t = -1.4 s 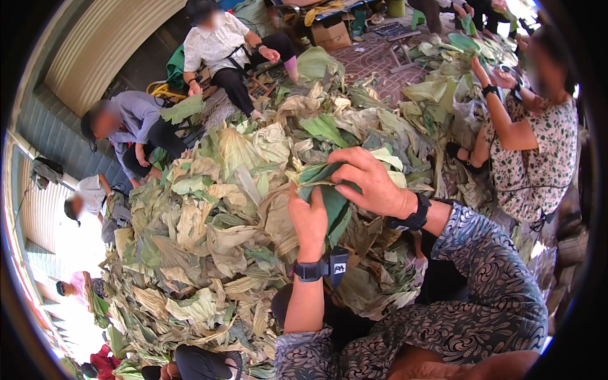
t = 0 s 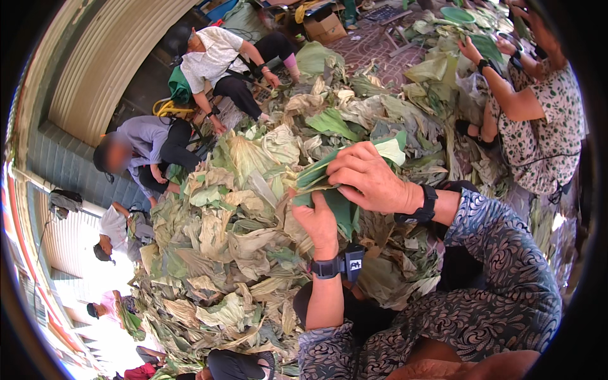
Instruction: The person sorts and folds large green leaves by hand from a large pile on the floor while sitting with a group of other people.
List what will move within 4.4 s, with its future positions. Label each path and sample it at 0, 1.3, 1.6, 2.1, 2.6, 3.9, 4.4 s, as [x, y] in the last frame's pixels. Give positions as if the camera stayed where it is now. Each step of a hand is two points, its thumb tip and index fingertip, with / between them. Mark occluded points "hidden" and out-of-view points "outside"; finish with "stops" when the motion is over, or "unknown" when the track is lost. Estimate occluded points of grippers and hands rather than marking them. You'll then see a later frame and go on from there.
stack of folded green lotus leaves: [337, 188] [349, 190] [347, 194] [345, 199] [355, 194] [354, 192] [314, 184]
left hand: [316, 188]/[307, 176] [325, 190]/[322, 180] [324, 191]/[317, 178] [323, 191]/[317, 177] [328, 192]/[317, 179] [308, 190]/[305, 183] [277, 193]/[270, 185]
right hand: [346, 189]/[338, 182] [345, 191]/[342, 182] [346, 194]/[340, 186] [347, 196]/[339, 190] [349, 174]/[338, 148] [395, 113]/[391, 106] [367, 210]/[357, 203]

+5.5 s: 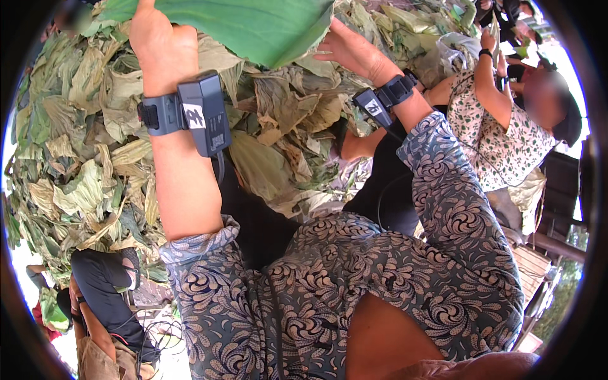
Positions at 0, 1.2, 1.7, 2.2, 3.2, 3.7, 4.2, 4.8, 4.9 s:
stack of folded green lotus leaves: [252, 24] hidden hidden [186, 43] [174, 12] [158, 14] [154, 27] [160, 32] [160, 35]
right hand: [324, 27]/[305, 29] [312, 173]/[312, 171] [300, 159]/[292, 139] [335, 121]/[330, 123] [480, 285]/[434, 278] [502, 337]/[486, 355] [546, 219]/[548, 179] [450, 135]/[444, 127] [383, 150]/[378, 146]

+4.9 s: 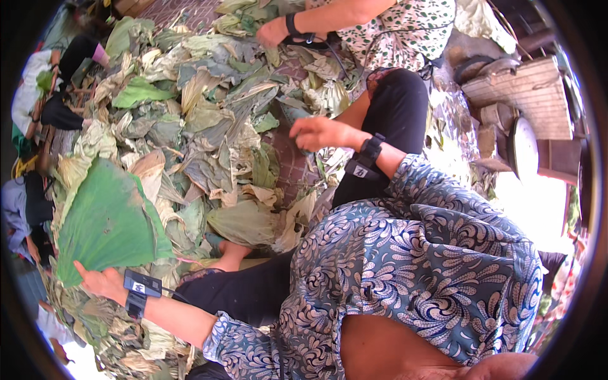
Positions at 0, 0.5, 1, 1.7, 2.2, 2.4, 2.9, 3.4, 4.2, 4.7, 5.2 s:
stack of folded green lotus leaves: [109, 220] [124, 203] [159, 203] [142, 231] [142, 233] [141, 229] [147, 223] [199, 218] [231, 195] [223, 209] [241, 201]
white tying string: hidden hidden [391, 107] [321, 128] [331, 117] [339, 121] outside [166, 97] hidden hidden hidden
left hand: [90, 259]/[78, 258] [80, 229]/[88, 237] [112, 212]/[113, 218] [98, 255]/[109, 257] [99, 256]/[109, 262] [100, 252]/[108, 257] [111, 249]/[112, 246] [137, 242]/[130, 228] [171, 200]/[174, 192] [160, 212]/[160, 202] [177, 202]/[181, 195]
right hand: [300, 142]/[296, 140] [271, 180]/[264, 172] [364, 120]/[359, 119] [322, 156]/[318, 145] [328, 154]/[329, 154] [348, 133]/[343, 139] outside/[378, 7] [186, 100]/[187, 109] [249, 194]/[247, 197] [255, 191]/[252, 193] [266, 186]/[263, 188]

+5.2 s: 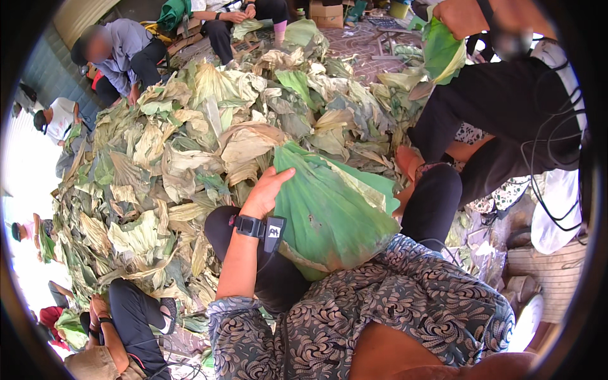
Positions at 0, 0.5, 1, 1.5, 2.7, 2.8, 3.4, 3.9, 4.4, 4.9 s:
stack of folded green lotus leaves: [333, 207] [327, 195] [302, 197] [305, 202] [296, 203] [298, 203] [319, 200] stops
white tying string: hidden hidden hidden [341, 219] [337, 224] [334, 222] [317, 204] [311, 205] [319, 206] [322, 206]
left hand: [294, 170]/[294, 170] [281, 162]/[283, 161] [269, 163]/[267, 159] [270, 197]/[266, 192] [264, 204]/[257, 199] [265, 204]/[258, 198] [303, 219]/[306, 208] [307, 203]/[308, 200] [325, 219]/[326, 214] [331, 219]/[328, 220]
right hand: [335, 220]/[330, 221] [328, 218]/[323, 217] [328, 203]/[321, 201] [338, 214]/[335, 218] [345, 218]/[343, 220] [341, 214]/[339, 216] [327, 205]/[323, 201] [328, 218]/[321, 217] [333, 228]/[329, 228] [329, 214]/[327, 211]

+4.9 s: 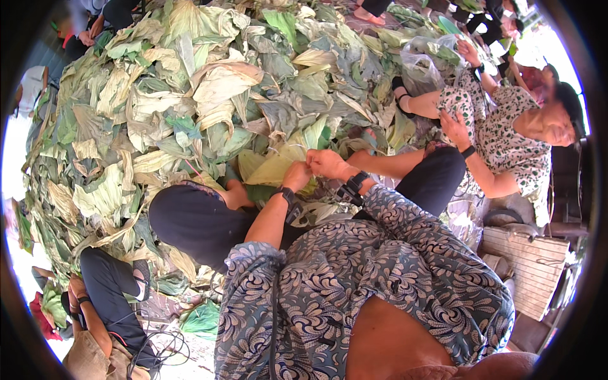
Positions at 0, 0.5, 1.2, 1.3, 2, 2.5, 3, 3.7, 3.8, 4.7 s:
white tying string: [304, 155] [308, 162] [300, 163] [302, 165] [306, 163] [302, 165] [299, 170] [293, 163] stops
left hand: [313, 170]/[310, 170] [309, 170]/[308, 170] [299, 166]/[300, 166] [300, 166]/[300, 167] [302, 166]/[300, 166] [298, 172]/[297, 171] [296, 175]/[293, 173] [295, 163]/[293, 172] stops
right hand: [313, 163]/[310, 160] [312, 167]/[307, 160] [309, 177]/[312, 174] [309, 178]/[313, 174] [308, 169]/[307, 176] [303, 180]/[300, 183] [300, 179]/[300, 180] [301, 185]/[300, 190] [300, 185]/[300, 190] [301, 175]/[304, 169]

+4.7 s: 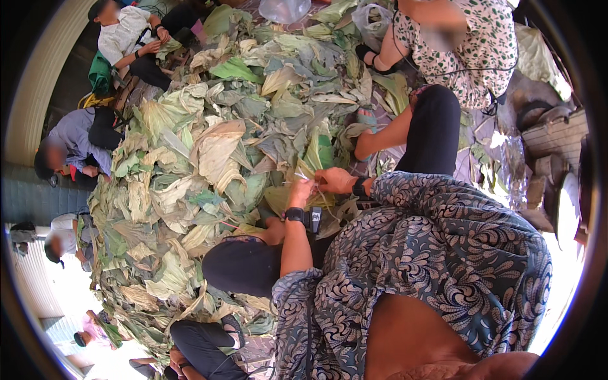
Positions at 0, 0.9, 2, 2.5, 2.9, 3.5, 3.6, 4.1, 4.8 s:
stack of folded green lotus leaves: [318, 160] [312, 166] [317, 157] [315, 149] [321, 142] [315, 150] [321, 143] [316, 155] [313, 170]
white tying string: [309, 179] [326, 175] [323, 168] hidden hidden hidden hidden [321, 166] [314, 181]
left hand: [312, 179]/[315, 183] [323, 172]/[323, 178] [319, 172]/[319, 179] [319, 165]/[321, 169] [331, 155]/[329, 158] [325, 165]/[327, 166] [331, 159]/[332, 161] [313, 167]/[321, 169] [300, 178]/[299, 182]
right hand: [319, 188]/[321, 180] [323, 184]/[325, 184] [328, 170]/[331, 170] [334, 173]/[328, 170] [336, 173]/[331, 170] [331, 163]/[331, 169] [335, 156]/[341, 162] [327, 157]/[328, 158] [325, 167]/[329, 171]

